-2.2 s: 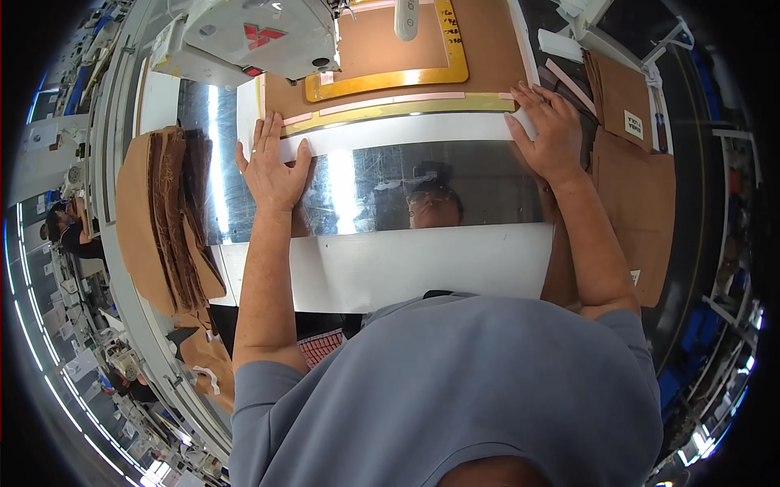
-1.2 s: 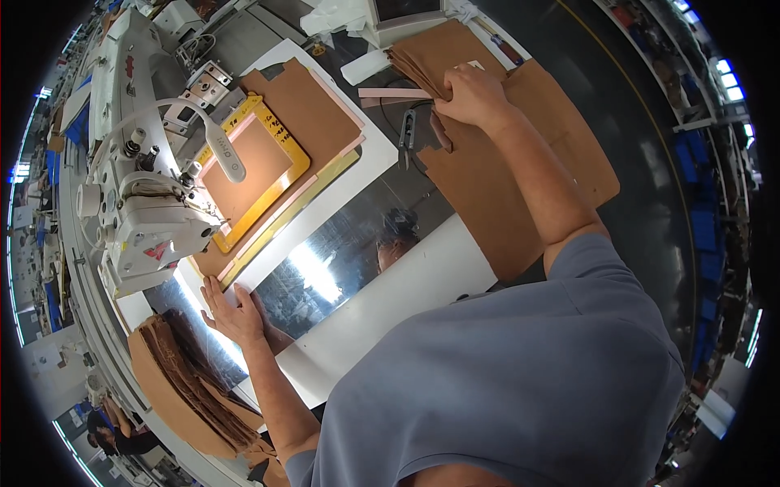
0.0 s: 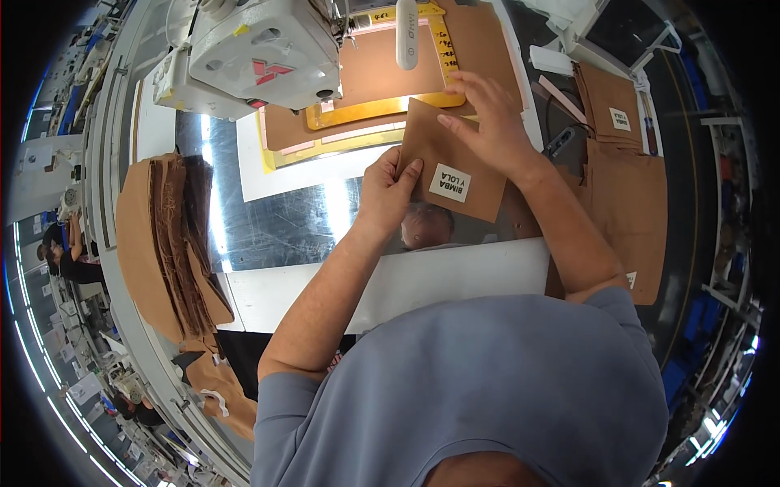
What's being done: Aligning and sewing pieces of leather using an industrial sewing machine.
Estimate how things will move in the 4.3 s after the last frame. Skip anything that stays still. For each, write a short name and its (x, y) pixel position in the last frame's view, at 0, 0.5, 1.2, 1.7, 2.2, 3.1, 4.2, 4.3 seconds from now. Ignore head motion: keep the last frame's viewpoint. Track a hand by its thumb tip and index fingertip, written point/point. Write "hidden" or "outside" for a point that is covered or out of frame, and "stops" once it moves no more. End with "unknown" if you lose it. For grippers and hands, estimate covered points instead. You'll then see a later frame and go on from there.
small brown leather piece with white logo label: (453, 161) (414, 94) (380, 79) (362, 77) (356, 82) (364, 83) stops
left hand: (420, 161)/(424, 155) (364, 124)/(372, 133) (344, 140)/(333, 116) (336, 133)/(331, 108) (330, 139)/(326, 113) (330, 142)/(326, 115) (365, 143)/(341, 112) (365, 141)/(342, 111)
right hand: (439, 119)/(446, 104) (382, 51)/(388, 50) (338, 29)/(343, 42) (324, 43)/(330, 49) (324, 54)/(331, 50) (341, 94)/(328, 65) (347, 87)/(335, 54) (347, 86)/(336, 54)

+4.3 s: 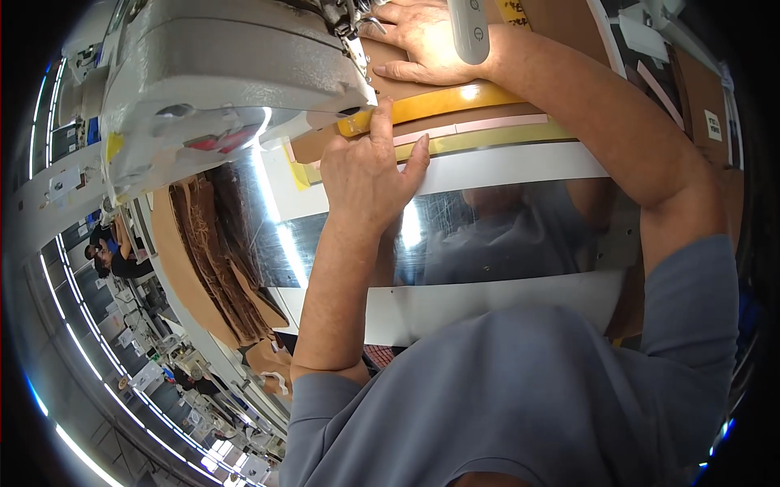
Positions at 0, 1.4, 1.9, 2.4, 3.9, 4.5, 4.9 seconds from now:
small brown leather piece with white logo label: (408, 58) (421, 59) (422, 56) (422, 57) (446, 79) (455, 102) (459, 117)
yellow-framed sewing template holding a brown panel: (420, 49) (420, 49) (420, 49) (420, 49) (454, 79) (461, 103) (462, 118)
left hand: (421, 140)/(385, 101) (436, 141)/(386, 101) (441, 135)/(389, 96) (443, 135)/(397, 92) (449, 182)/(419, 135) (451, 210)/(426, 161) (453, 227)/(429, 180)
right hand: (388, 67)/(364, 26) (396, 71)/(374, 19) (395, 69)/(375, 17) (392, 70)/(373, 18) (403, 72)/(378, 46) (411, 103)/(388, 74) (411, 127)/(393, 90)

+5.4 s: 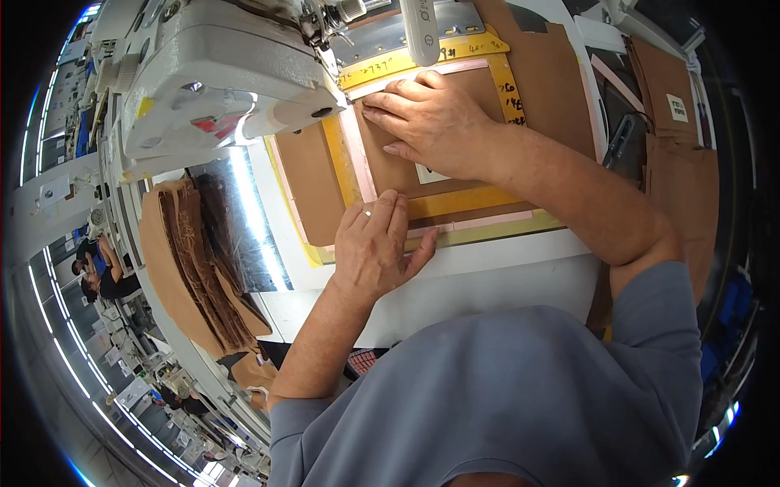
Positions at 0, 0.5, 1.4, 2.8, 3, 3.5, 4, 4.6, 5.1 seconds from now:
small brown leather piece with white logo label: (427, 136) (419, 135) (434, 131) (415, 136) (408, 138) (391, 143) (376, 145) (360, 150) (338, 157)
yellow-framed sewing template holding a brown panel: (424, 134) (419, 135) (428, 131) (413, 136) (406, 138) (388, 140) (374, 145) (354, 149) (335, 155)
left hand: (422, 230)/(405, 197) (394, 155)/(378, 115) (429, 157)/(414, 104) (407, 153)/(387, 107) (399, 154)/(380, 111) (376, 158)/(360, 116) (360, 161)/(343, 117) (353, 156)/(333, 114) (345, 157)/(324, 120)
right hand: (387, 150)/(372, 113) (433, 146)/(420, 104) (456, 140)/(463, 89) (436, 139)/(423, 92) (432, 141)/(419, 94) (417, 145)/(407, 98) (406, 149)/(396, 103) (396, 153)/(393, 103) (387, 155)/(382, 111)

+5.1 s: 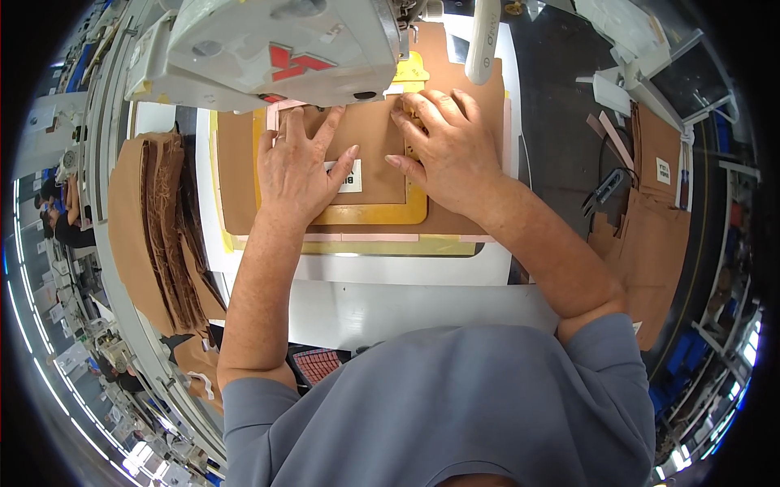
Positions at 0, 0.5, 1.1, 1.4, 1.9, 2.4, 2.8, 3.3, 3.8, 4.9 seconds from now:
small brown leather piece with white logo label: (344, 149) (327, 154) (323, 156) (323, 155) (324, 155) (323, 148) (321, 134) (319, 119) (317, 108) (318, 105)
yellow-framed sewing template holding a brown panel: (341, 146) (324, 150) (323, 155) (323, 155) (322, 155) (322, 146) (321, 132) (321, 116) (323, 104) (332, 86)
left hand: (349, 150)/(338, 109) (362, 147)/(371, 108) (376, 156)/(378, 112) (377, 153)/(377, 111) (378, 158)/(380, 110) (374, 148)/(379, 105) (372, 134)/(378, 104) (366, 134)/(378, 106) (367, 137)/(377, 112) (356, 145)/(355, 109)
right hand: (393, 158)/(400, 115) (379, 162)/(385, 118) (399, 217)/(392, 202) (395, 209)/(389, 198) (397, 217)/(391, 202) (394, 205)/(388, 191) (394, 191)/(386, 174) (394, 171)/(387, 154) (399, 150)/(393, 135) (415, 110)/(400, 91)

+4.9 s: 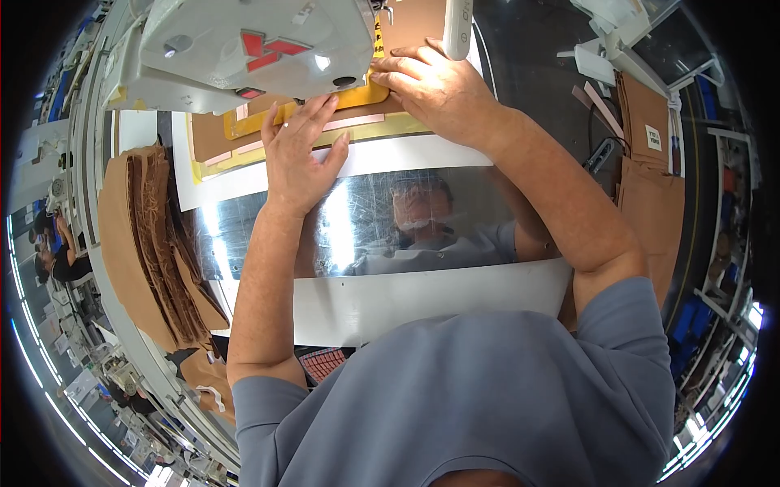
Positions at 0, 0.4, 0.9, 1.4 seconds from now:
small brown leather piece with white logo label: (299, 100) (279, 101) (281, 104) (370, 53)
yellow-framed sewing template holding a brown panel: (311, 79) (323, 69) (312, 70) (365, 51)
left hand: (341, 136)/(336, 101) (312, 191)/(293, 157) (304, 193)/(262, 163) (294, 190)/(252, 161)
right hand: (397, 96)/(380, 78) (397, 106)/(383, 78) (432, 103)/(433, 65) (465, 80)/(494, 47)

